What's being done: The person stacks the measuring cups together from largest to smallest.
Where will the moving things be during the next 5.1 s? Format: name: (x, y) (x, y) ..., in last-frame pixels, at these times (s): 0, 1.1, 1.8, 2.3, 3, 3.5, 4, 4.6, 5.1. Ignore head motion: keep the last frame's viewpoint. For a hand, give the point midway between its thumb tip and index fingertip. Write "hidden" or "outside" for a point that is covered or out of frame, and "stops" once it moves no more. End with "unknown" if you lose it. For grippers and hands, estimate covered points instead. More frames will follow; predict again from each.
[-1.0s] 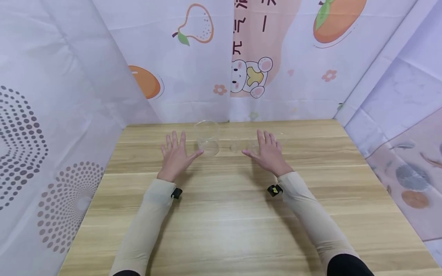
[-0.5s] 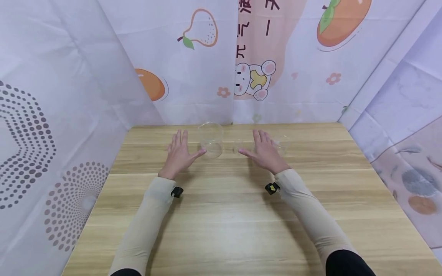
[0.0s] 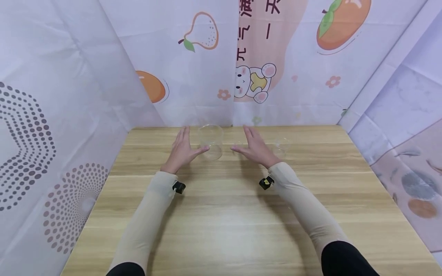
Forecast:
large clear measuring beaker: (211, 142) (211, 142) (212, 142) (211, 141) (210, 143) (210, 142) (212, 140) (218, 144) (221, 149)
right hand: (236, 135) (219, 135) (212, 139) (212, 139) (211, 139) (211, 137) (212, 134) (218, 137) (223, 141)

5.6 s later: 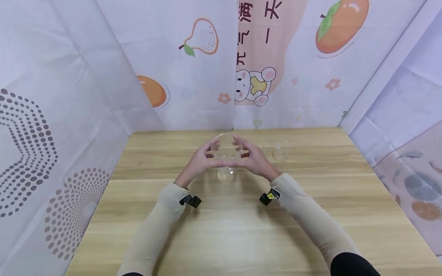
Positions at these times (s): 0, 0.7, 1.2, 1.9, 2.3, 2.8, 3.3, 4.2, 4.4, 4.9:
large clear measuring beaker: (227, 156) (231, 164) (232, 170) (235, 175) (235, 177) (235, 180) stops
left hand: (222, 150) (227, 159) (228, 165) (230, 172) (231, 174) (231, 178) stops
right hand: (229, 150) (234, 158) (235, 164) (237, 170) (237, 173) (238, 176) stops

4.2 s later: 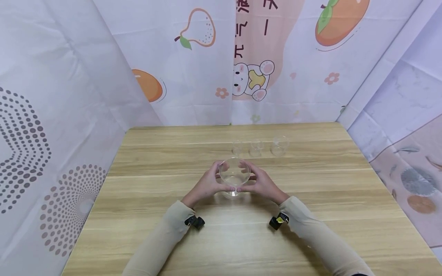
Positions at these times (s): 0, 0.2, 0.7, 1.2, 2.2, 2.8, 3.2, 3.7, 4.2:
right hand: (237, 175) (237, 175) (237, 175) (240, 172) (263, 136) (271, 134) (275, 134) (278, 139) (281, 140)

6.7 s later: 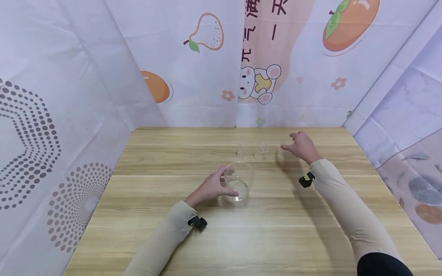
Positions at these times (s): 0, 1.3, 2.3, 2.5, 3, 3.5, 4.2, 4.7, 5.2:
medium clear measuring beaker: (285, 149) (284, 143) (279, 140) (277, 141) (272, 143) (268, 144) (261, 148) (254, 153) (247, 158)
right hand: (286, 142) (284, 137) (278, 136) (276, 136) (271, 137) (267, 139) (258, 144) (251, 150) (245, 155)

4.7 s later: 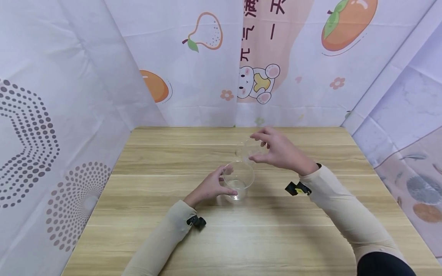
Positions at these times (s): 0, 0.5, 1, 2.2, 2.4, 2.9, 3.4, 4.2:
medium clear measuring beaker: (252, 153) (245, 157) (241, 162) (237, 175) (237, 176) (236, 179) (236, 181) (235, 185)
right hand: (249, 149) (244, 155) (239, 160) (232, 172) (232, 174) (232, 177) (232, 181) (228, 183)

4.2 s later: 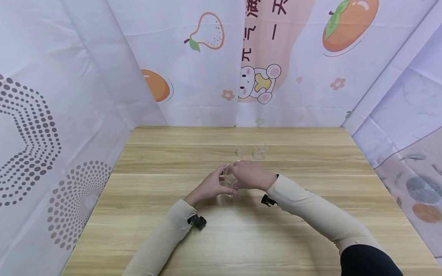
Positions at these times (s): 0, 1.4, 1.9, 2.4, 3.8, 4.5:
right hand: (229, 183) (229, 181) (231, 173) (233, 166) (242, 152) (251, 145)

